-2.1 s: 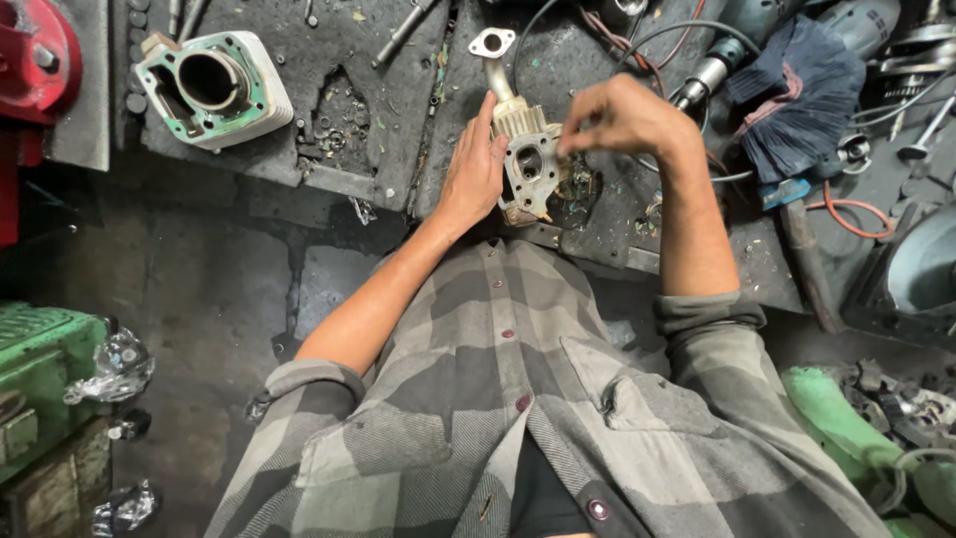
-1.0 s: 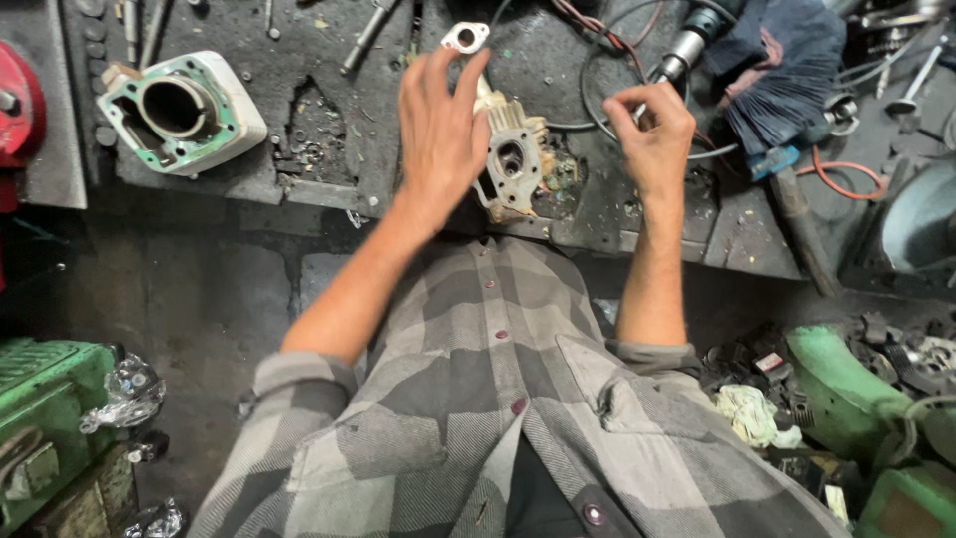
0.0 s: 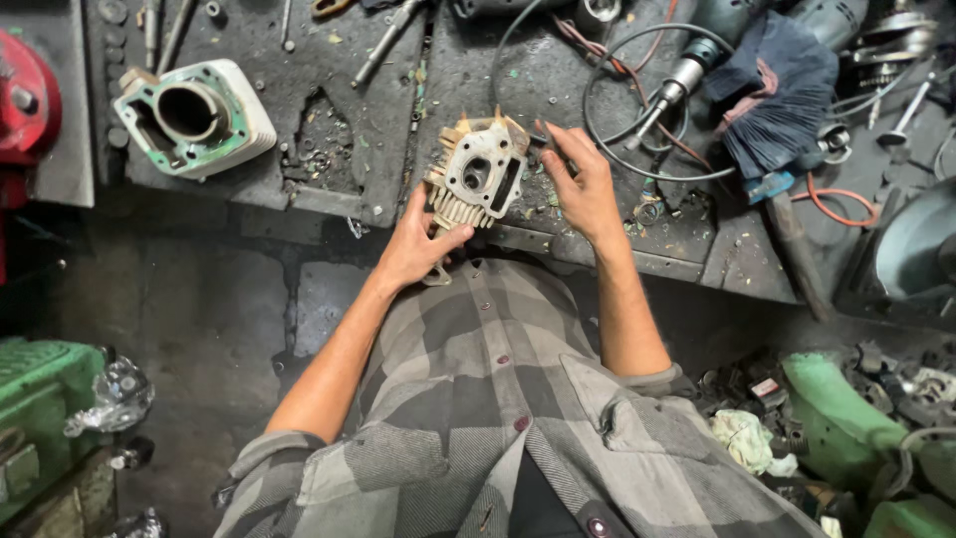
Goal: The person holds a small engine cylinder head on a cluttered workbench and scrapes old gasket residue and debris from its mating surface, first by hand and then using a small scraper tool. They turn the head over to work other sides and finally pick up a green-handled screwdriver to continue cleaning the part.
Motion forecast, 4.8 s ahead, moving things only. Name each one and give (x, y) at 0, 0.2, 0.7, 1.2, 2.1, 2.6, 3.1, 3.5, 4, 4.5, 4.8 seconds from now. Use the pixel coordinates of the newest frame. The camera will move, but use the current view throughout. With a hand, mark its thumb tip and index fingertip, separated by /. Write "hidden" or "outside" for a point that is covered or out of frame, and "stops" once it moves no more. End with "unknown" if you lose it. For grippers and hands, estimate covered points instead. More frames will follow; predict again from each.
small finned engine cylinder head: (476, 173) (434, 154) (422, 155) (421, 151) (422, 141) (426, 146) (429, 143) (423, 151) (423, 145) stops
small metal scraper blade: (550, 142) (503, 149) (426, 171) (434, 169) (431, 150) (429, 155) (431, 148) (425, 161) (424, 156) (430, 147) (432, 149)
left hand: (471, 226)/(439, 164) (443, 211)/(410, 162) (427, 195)/(357, 138) (437, 160)/(368, 117) (435, 145)/(383, 137) (437, 148)/(389, 140) (444, 140)/(386, 143) (437, 151)/(390, 143) (435, 146)/(387, 139) (439, 140)/(384, 141) (441, 139)/(382, 147)
right hand: (540, 151)/(541, 124) (500, 166)/(496, 125) (453, 187)/(437, 163) (442, 176)/(440, 166) (458, 169)/(436, 147) (452, 181)/(433, 158) (455, 184)/(443, 153) (442, 192)/(433, 170) (440, 191)/(430, 161) (449, 187)/(439, 155) (448, 184)/(438, 149)

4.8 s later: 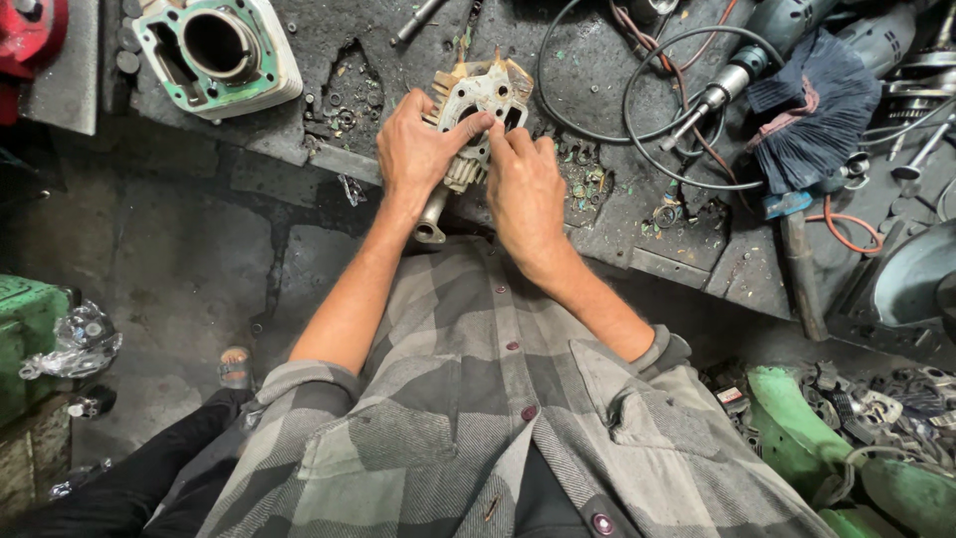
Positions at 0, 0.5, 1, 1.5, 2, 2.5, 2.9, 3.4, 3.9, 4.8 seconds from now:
small finned engine cylinder head: (476, 114) (472, 116) (470, 115) (473, 123) (485, 128) (489, 129) (488, 132) (486, 133) (500, 140) (506, 139)
small metal scraper blade: (488, 123) (477, 124) (468, 128) (486, 172) (510, 155) (500, 140) (500, 141) (500, 144) (512, 152) (515, 155)
left hand: (496, 114)/(430, 114) (486, 124)/(435, 99) (474, 129)/(439, 100) (481, 170)/(432, 90) (449, 186)/(436, 71) (443, 181)/(439, 63) (439, 179)/(438, 60) (436, 182)/(436, 61) (434, 168)/(485, 68) (524, 146)/(473, 72)
right hand: (499, 162)/(495, 124) (492, 151)/(485, 131) (491, 155)/(477, 132) (509, 186)/(492, 172) (520, 171)/(521, 154) (520, 152)/(515, 135) (517, 151)/(512, 136) (509, 156)/(509, 139) (520, 163)/(523, 151) (526, 167)/(530, 153)

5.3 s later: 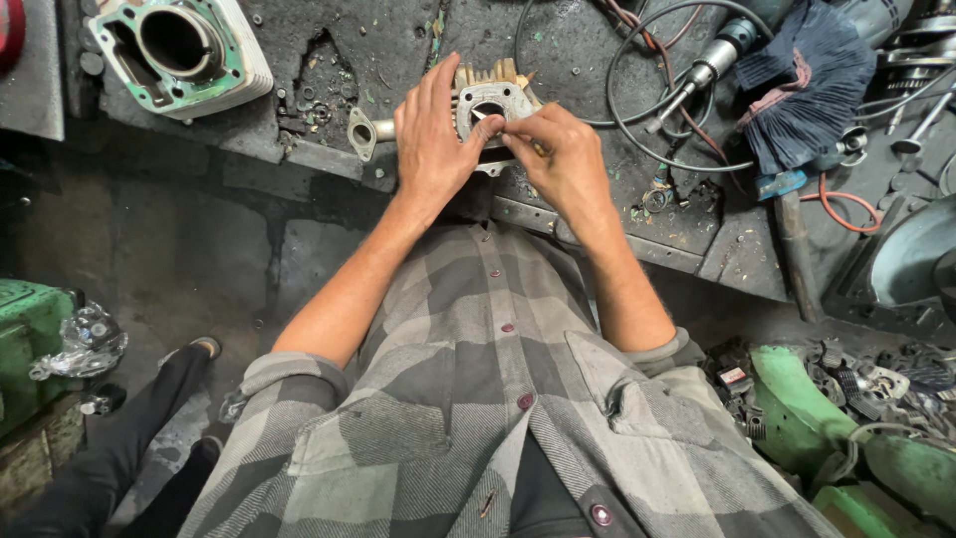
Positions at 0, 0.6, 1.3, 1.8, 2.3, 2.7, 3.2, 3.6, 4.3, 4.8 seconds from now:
small metal scraper blade: (493, 124) (493, 126) (495, 120) (497, 119) (498, 125) (495, 133) (494, 131) (501, 122) (494, 139) (503, 144)
left hand: (508, 119)/(450, 51) (509, 121)/(453, 48) (511, 113)/(454, 42) (505, 119)/(452, 48) (500, 128)/(454, 58) (494, 134)/(455, 56) (494, 134)/(464, 53) (497, 126)/(467, 54) (484, 154)/(452, 47) (473, 189)/(424, 67)
right hand: (507, 139)/(510, 127) (505, 144)/(510, 132) (512, 131)/(514, 117) (510, 138)/(515, 121) (507, 145)/(513, 139) (501, 151)/(508, 145) (502, 150)/(509, 144) (507, 140)/(516, 140) (513, 156)/(515, 140) (519, 156)/(524, 141)

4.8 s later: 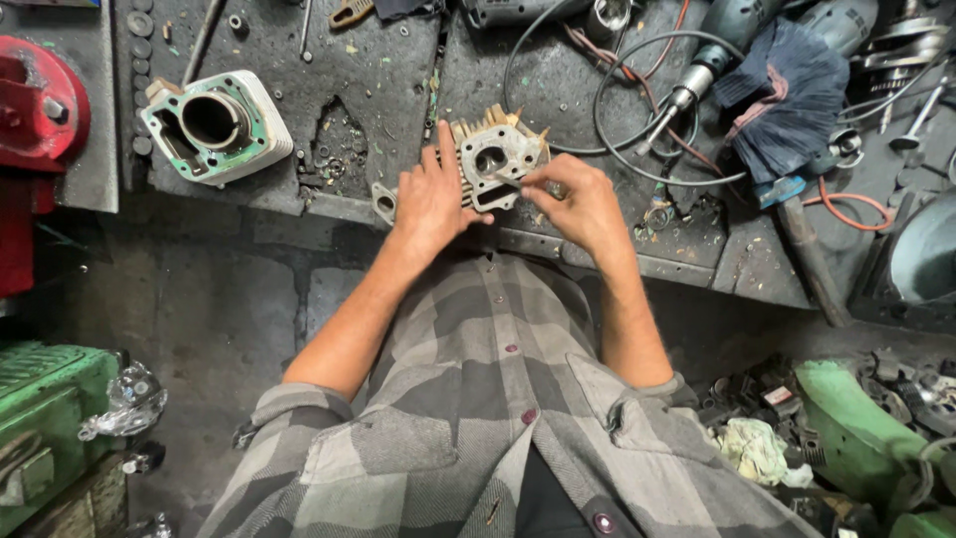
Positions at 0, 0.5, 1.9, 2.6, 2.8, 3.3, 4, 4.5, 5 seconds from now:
small finned engine cylinder head: (490, 160) (494, 164) (478, 171) (401, 126) (404, 122) stops
small metal scraper blade: (511, 182) (538, 165) (587, 168) (468, 159) (453, 159) (456, 148) (458, 157) (452, 158) (455, 146)
left hand: (489, 225)/(436, 122) (492, 227)/(445, 126) (469, 214)/(438, 166) (424, 164)/(378, 116) (429, 161)/(383, 117) stops
right hand: (527, 192)/(530, 178) (544, 171)/(540, 164) (567, 176)/(564, 154) (475, 170)/(479, 170) (459, 164)/(464, 162) (465, 155)/(471, 153) (463, 159)/(470, 160) (461, 152)/(468, 151) (462, 155)/(469, 152)

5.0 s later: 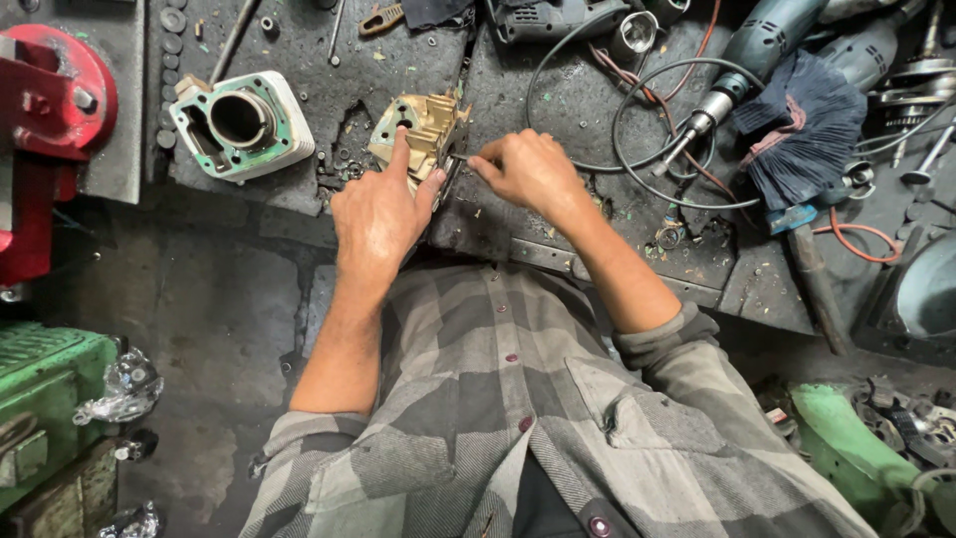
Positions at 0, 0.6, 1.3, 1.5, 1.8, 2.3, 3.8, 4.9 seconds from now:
small metal scraper blade: (465, 158) (462, 161) (463, 170) (463, 165) (458, 164) (457, 165) (474, 132) (464, 149)
left hand: (440, 177)/(399, 127) (442, 178)/(399, 126) (439, 182)/(395, 127) (442, 182)/(398, 125) (438, 184)/(393, 127) (443, 187)/(397, 133) (451, 160)/(395, 117) (445, 168)/(391, 117)
right hand: (471, 168)/(479, 164) (467, 167)/(473, 167) (468, 167)/(479, 165) (467, 165)/(478, 164) (464, 171)/(475, 175) (461, 169)/(473, 172) (479, 120)/(499, 123) (469, 150)/(484, 154)

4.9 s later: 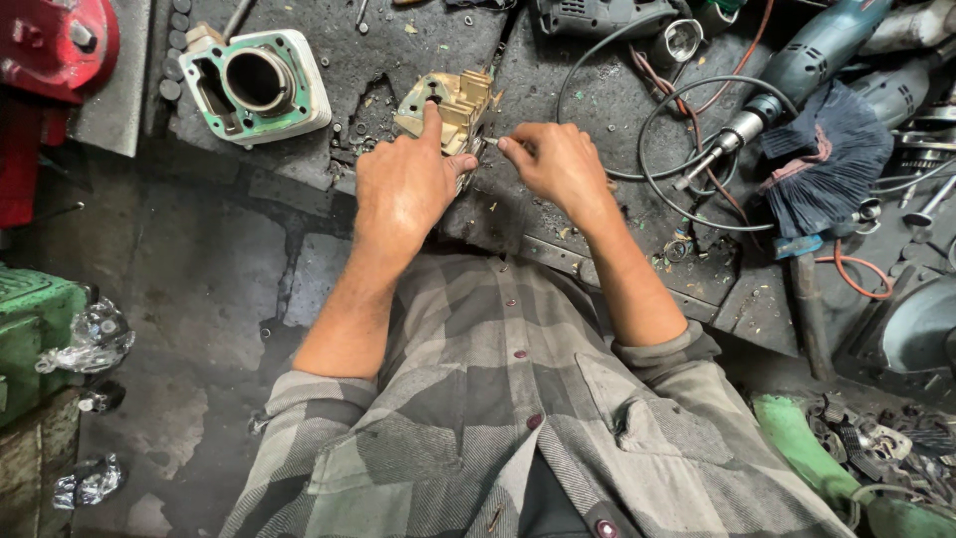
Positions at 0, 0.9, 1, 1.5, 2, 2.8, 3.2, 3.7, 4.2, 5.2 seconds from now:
small finned engine cylinder head: (445, 114) (444, 111) (445, 110) (445, 110) (442, 105) (493, 179) (509, 182) stops
small metal scraper blade: (494, 142) (491, 144) (495, 138) (496, 139) (498, 124) (531, 179) (540, 178) (542, 186) stops
left hand: (475, 160)/(424, 100) (474, 160)/(422, 99) (473, 161)/(422, 100) (473, 158)/(422, 97) (470, 154)/(419, 96) (455, 180)/(468, 168) (472, 185)/(477, 174) (478, 186)/(471, 180) stops
right hand: (500, 143)/(513, 148) (497, 144)/(510, 146) (499, 142)/(514, 144) (502, 139)/(518, 142) (501, 133)/(513, 131) (542, 188)/(541, 169) (553, 190)/(549, 175) (554, 190)/(551, 179) (562, 183)/(556, 176) (562, 186)/(557, 177)

